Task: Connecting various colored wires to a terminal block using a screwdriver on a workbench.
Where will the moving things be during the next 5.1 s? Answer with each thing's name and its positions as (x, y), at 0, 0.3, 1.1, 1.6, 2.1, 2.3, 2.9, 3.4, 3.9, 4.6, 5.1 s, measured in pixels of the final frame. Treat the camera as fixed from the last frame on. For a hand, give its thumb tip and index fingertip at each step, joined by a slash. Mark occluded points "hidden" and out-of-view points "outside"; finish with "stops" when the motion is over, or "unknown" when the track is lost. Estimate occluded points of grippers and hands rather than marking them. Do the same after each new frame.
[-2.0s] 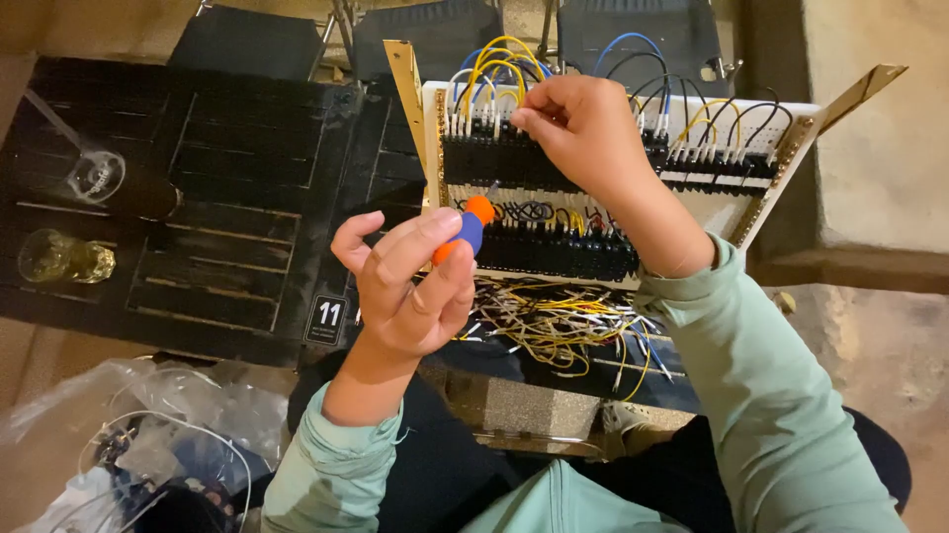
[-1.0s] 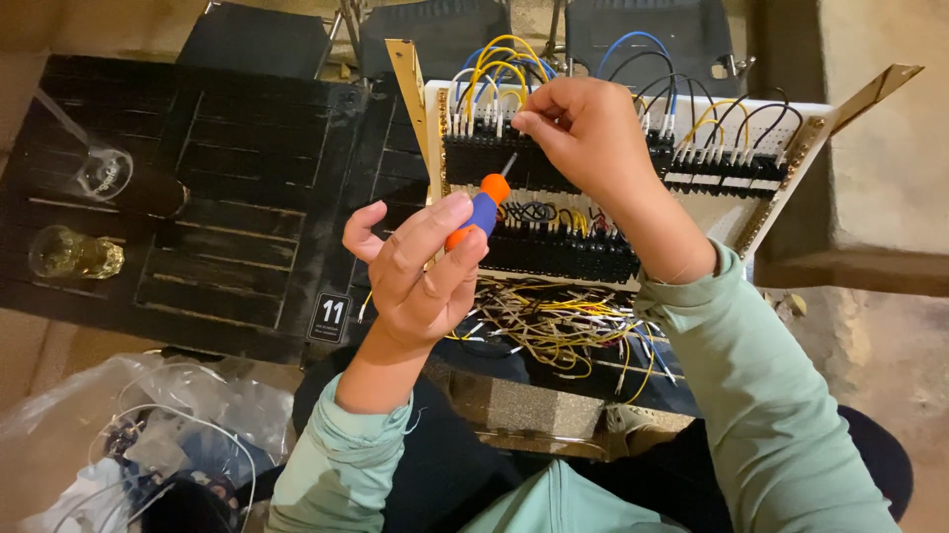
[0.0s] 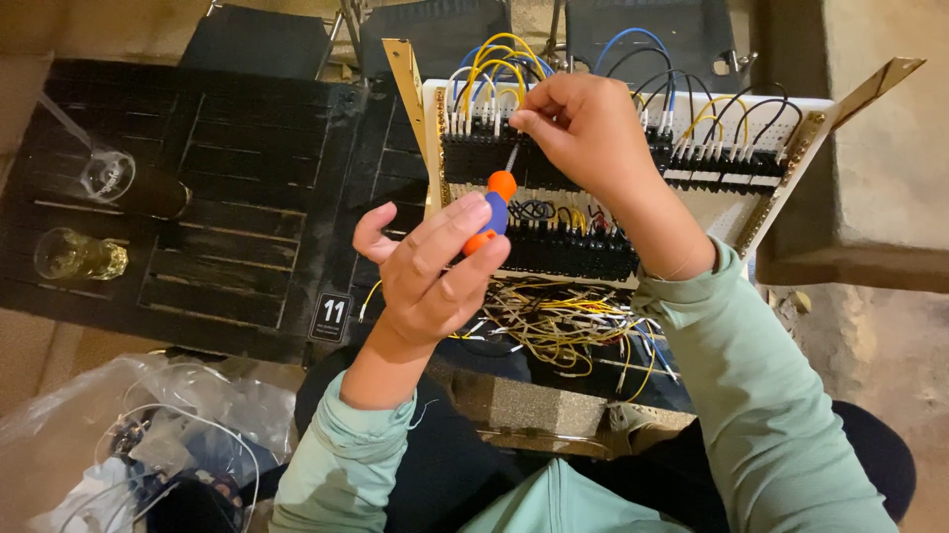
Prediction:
orange and blue screwdriver: (495, 203) (509, 214) (499, 211) (497, 212) (494, 212) (494, 212) (497, 212) (497, 200) (502, 208) (506, 202) (516, 300)
left hand: (481, 238)/(506, 245) (557, 260)/(533, 225) (516, 244)/(481, 193) (527, 234)/(488, 207) (502, 238)/(469, 186) (521, 232)/(478, 199) (510, 234)/(491, 225) (522, 242)/(521, 205) (518, 288)/(516, 231) (499, 233)/(514, 212) (499, 352)/(519, 323)
right hand: (518, 117)/(529, 121) (517, 116)/(526, 122) (515, 114)/(524, 120) (514, 113)/(522, 119) (514, 112)/(524, 116) (515, 113)/(526, 119) (515, 115)/(527, 122) (516, 119)/(527, 130) (520, 104)/(535, 125) (538, 112)/(579, 141) (545, 335)/(554, 335)

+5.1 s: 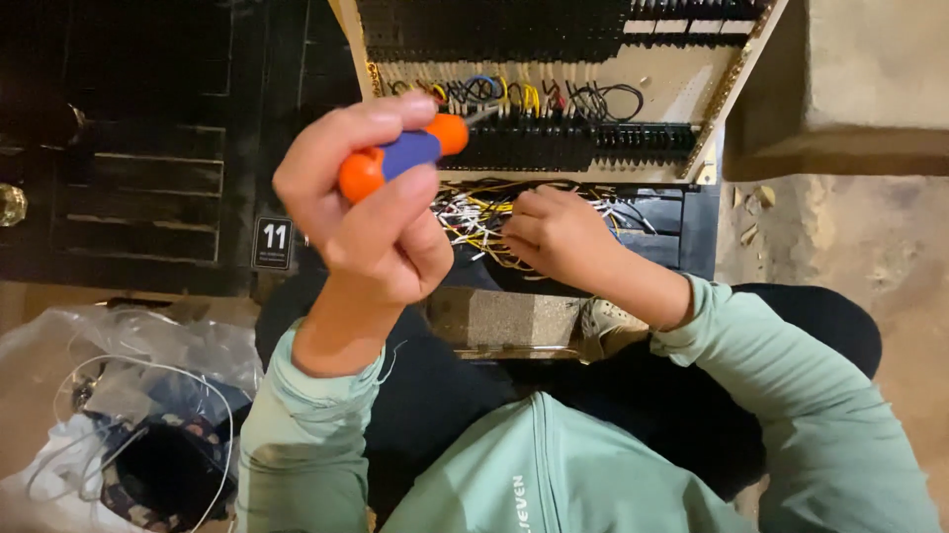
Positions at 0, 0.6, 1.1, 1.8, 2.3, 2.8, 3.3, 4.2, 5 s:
orange and blue screwdriver: (423, 145) (377, 215) (371, 241) (436, 152) (427, 140) (384, 137) (328, 234) (326, 245) (327, 244)
black jumper wire: hidden hidden hidden (545, 104) (579, 19) (520, 109) hidden hidden hidden
left hand: (410, 216)/(428, 175) (468, 181)/(461, 185) (486, 220)/(476, 216) (485, 126)/(483, 115) (484, 111)/(468, 70) (441, 116)/(443, 88) (412, 242)/(416, 237) (414, 247)/(405, 244) (434, 254)/(428, 263)
right hand: (502, 234)/(512, 233) (519, 248)/(522, 241) (507, 214)/(503, 208) (612, 122)/(598, 118) (623, 133)/(602, 102) (596, 170)/(587, 149) (551, 218)/(556, 210) (470, 210)/(480, 208) (482, 210)/(485, 195)

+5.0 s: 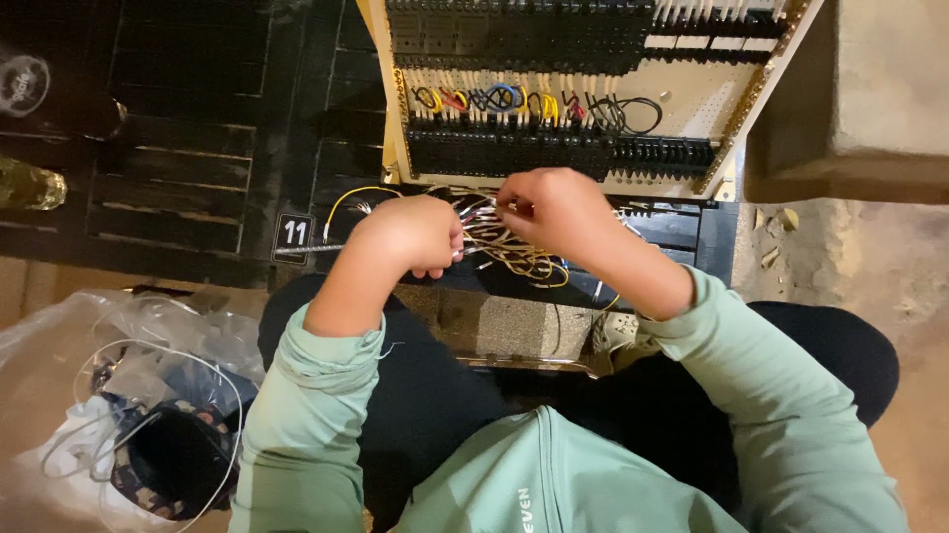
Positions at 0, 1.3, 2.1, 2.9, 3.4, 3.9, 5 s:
orange and blue screwdriver: (350, 246) (444, 163) (481, 174) (286, 68) (365, 50) (359, 65) (388, 77)
yellow jumper wire: (497, 210) (544, 143) (597, 111) outside outside outside outside
left hand: (452, 260)/(446, 270) (503, 151)/(510, 148) (528, 147)/(534, 141) (290, 87)/(278, 64) (392, 95)/(387, 57) (383, 94)/(344, 31) (401, 89)/(378, 34)
right hand: (501, 220)/(505, 205) (551, 138)/(539, 134) (553, 128)/(555, 103) outside outside outside outside

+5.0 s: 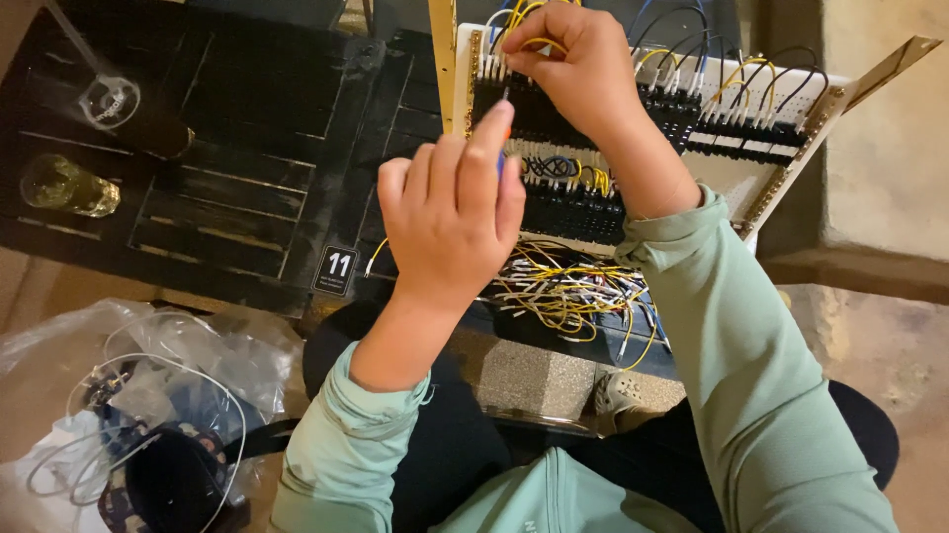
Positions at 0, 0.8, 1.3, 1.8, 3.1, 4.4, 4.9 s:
orange and blue screwdriver: (503, 145) (486, 112) (467, 112) (475, 114) (494, 113) (495, 111) (485, 116)
yellow jumper wire: (544, 41) (542, 45) (540, 46) (535, 46) (530, 49) stops
left hand: (512, 155)/(502, 112) (499, 102)/(454, 52) (479, 106)/(368, 31) (481, 108)/(418, 67) (494, 118)/(488, 45) (533, 124)/(486, 46) (512, 100)/(476, 49)

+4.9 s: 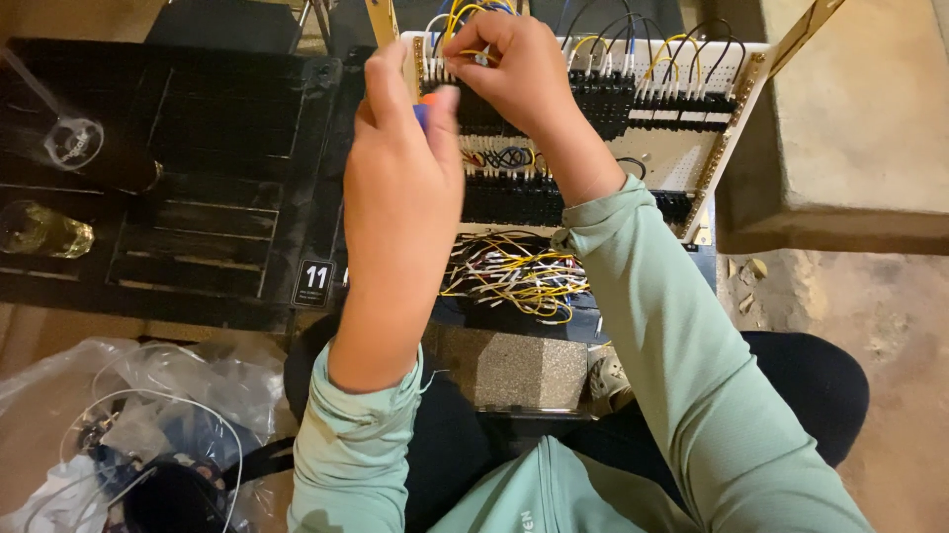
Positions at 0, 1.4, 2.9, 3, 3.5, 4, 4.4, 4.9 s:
orange and blue screwdriver: (424, 111) (470, 56) (349, 30) (332, 28) (403, 120) (436, 78) (386, 103) (387, 90)
yellow jumper wire: (469, 52) (516, 32) (484, 11) (472, 4) outside (488, 13) (490, 5) (499, 24)
left hand: (446, 93)/(406, 50) (480, 72)/(466, 38) (360, 24)/(332, 7) (344, 23)/(314, 4) (461, 56)/(438, 27) (461, 37)/(459, 34) (481, 14)/(465, 2) (491, 30)/(496, 8)
right hand: (454, 62)/(449, 55) (535, 69)/(550, 13) (602, 24)/(547, 23) outside outside (546, 17)/(531, 9) (529, 30)/(526, 20) (539, 47)/(527, 42)

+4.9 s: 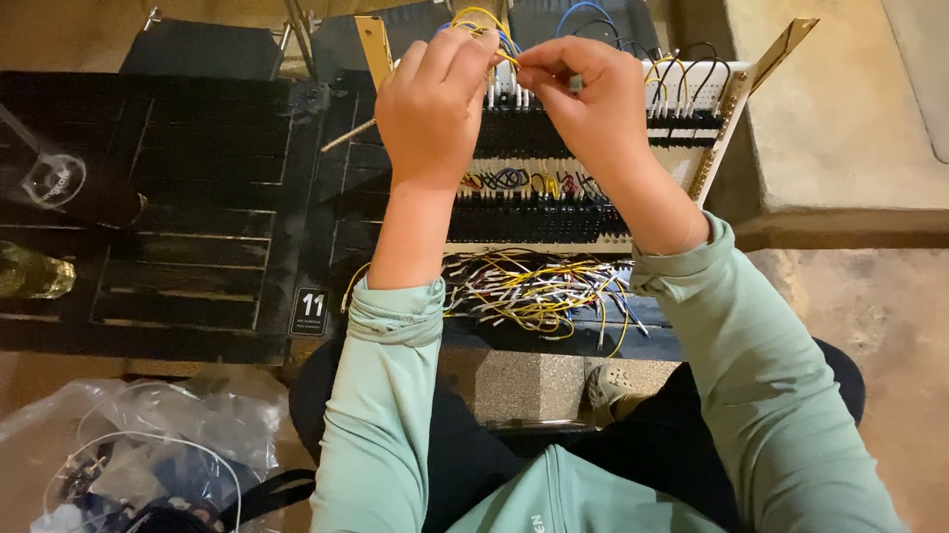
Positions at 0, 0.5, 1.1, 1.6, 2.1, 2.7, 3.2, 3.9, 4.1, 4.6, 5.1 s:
orange and blue screwdriver: (383, 118) (409, 97) (541, 144) (587, 185) (578, 148) (560, 154) (552, 159) (568, 149) (563, 146) (576, 143) (555, 147)
left hand: (484, 57)/(489, 37) (488, 67)/(507, 34) (560, 160)/(543, 147) (596, 192)/(639, 182) (615, 176)/(598, 151) (577, 156)/(554, 119) (540, 194)/(592, 129) (567, 171)/(615, 136) (575, 168)/(600, 140) (574, 177)/(631, 123) (542, 180)/(609, 103)
right hand: (532, 72)/(520, 68) (531, 85)/(536, 83) (532, 84)/(543, 78) (535, 88)/(547, 90) stops

